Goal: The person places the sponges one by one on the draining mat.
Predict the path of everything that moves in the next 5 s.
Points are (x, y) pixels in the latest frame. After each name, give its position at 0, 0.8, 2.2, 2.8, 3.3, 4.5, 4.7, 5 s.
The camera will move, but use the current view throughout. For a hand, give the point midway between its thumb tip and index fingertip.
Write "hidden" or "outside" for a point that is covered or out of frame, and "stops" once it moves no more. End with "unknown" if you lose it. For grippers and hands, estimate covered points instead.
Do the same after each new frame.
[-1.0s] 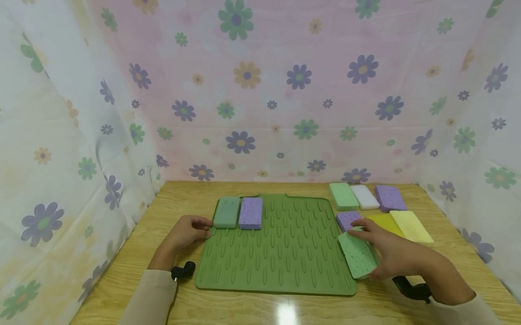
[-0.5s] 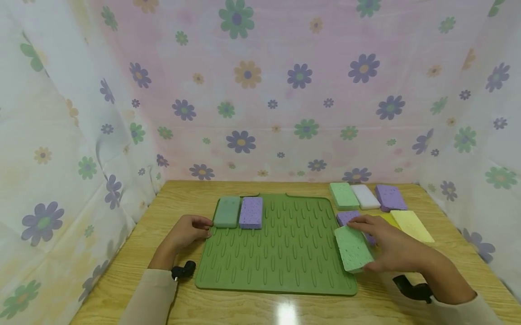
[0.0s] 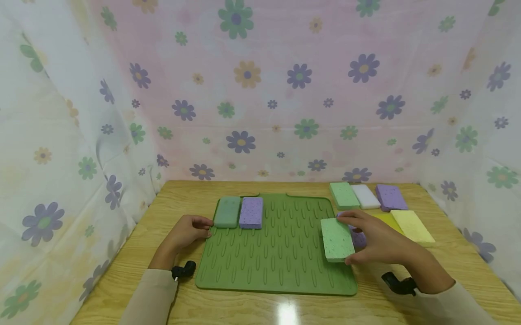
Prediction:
light green speckled sponge: (337, 239) (314, 224) (286, 210) (277, 208) (277, 209) stops
right hand: (345, 240) (324, 225) (294, 211) (285, 208) (284, 209) (284, 213) unknown

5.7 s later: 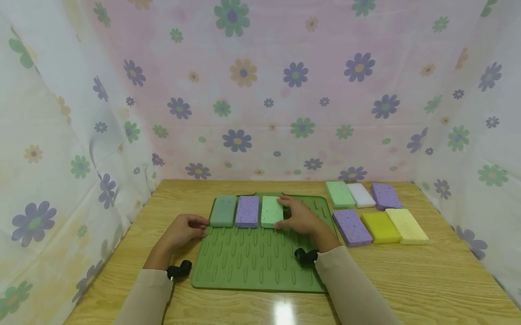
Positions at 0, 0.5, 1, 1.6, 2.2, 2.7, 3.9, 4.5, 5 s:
right hand: (279, 212) (278, 213) (279, 213) (293, 215) (324, 214) (351, 211) (402, 214) (404, 220) (404, 223)

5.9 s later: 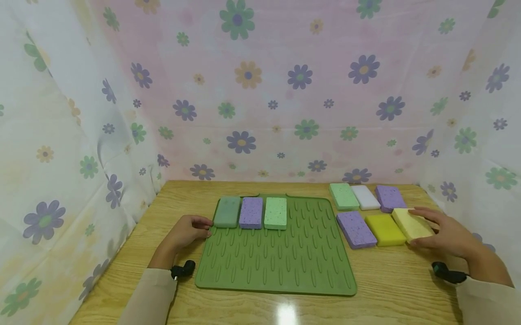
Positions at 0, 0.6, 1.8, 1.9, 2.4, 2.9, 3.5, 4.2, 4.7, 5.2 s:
pale yellow sponge: (413, 226) (412, 220) (365, 204) (361, 204) (341, 204) (329, 205) (315, 207) (307, 209) (301, 213) (301, 213)
right hand: (416, 225) (416, 219) (367, 208) (363, 207) (344, 207) (331, 206) (317, 208) (308, 210) (306, 214) (304, 215)

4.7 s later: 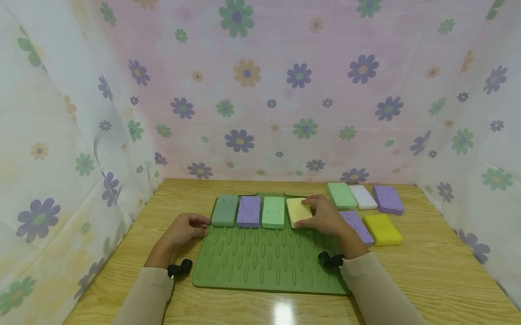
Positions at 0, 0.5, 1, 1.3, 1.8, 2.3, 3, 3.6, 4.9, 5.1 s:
right hand: (304, 213) (301, 214) (302, 214) (302, 214) (302, 214) (306, 212) (324, 215) (347, 217) (379, 225) (380, 226)

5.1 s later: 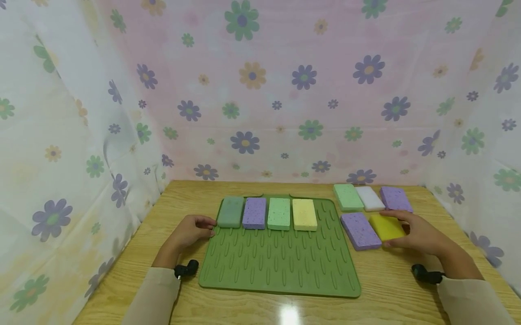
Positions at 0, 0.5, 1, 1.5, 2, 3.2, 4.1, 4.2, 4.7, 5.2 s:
bright yellow sponge: (388, 227) (388, 227) (390, 225) (380, 219) (365, 215) (333, 208) (329, 213) stops
right hand: (388, 228) (389, 227) (392, 224) (382, 218) (367, 214) (337, 208) (331, 213) stops

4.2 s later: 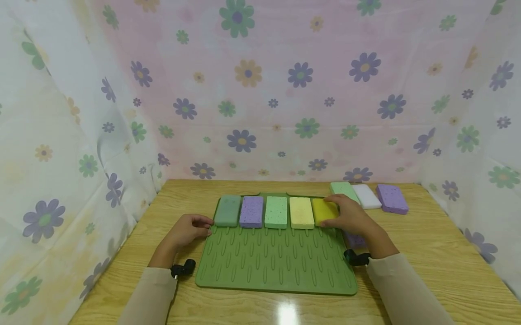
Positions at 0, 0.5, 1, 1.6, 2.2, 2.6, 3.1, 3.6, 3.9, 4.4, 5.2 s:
purple speckled sponge: (355, 240) (355, 240) (355, 240) (355, 240) (355, 240) (355, 240) (355, 240) (356, 229) (356, 231) (357, 234) (362, 229)

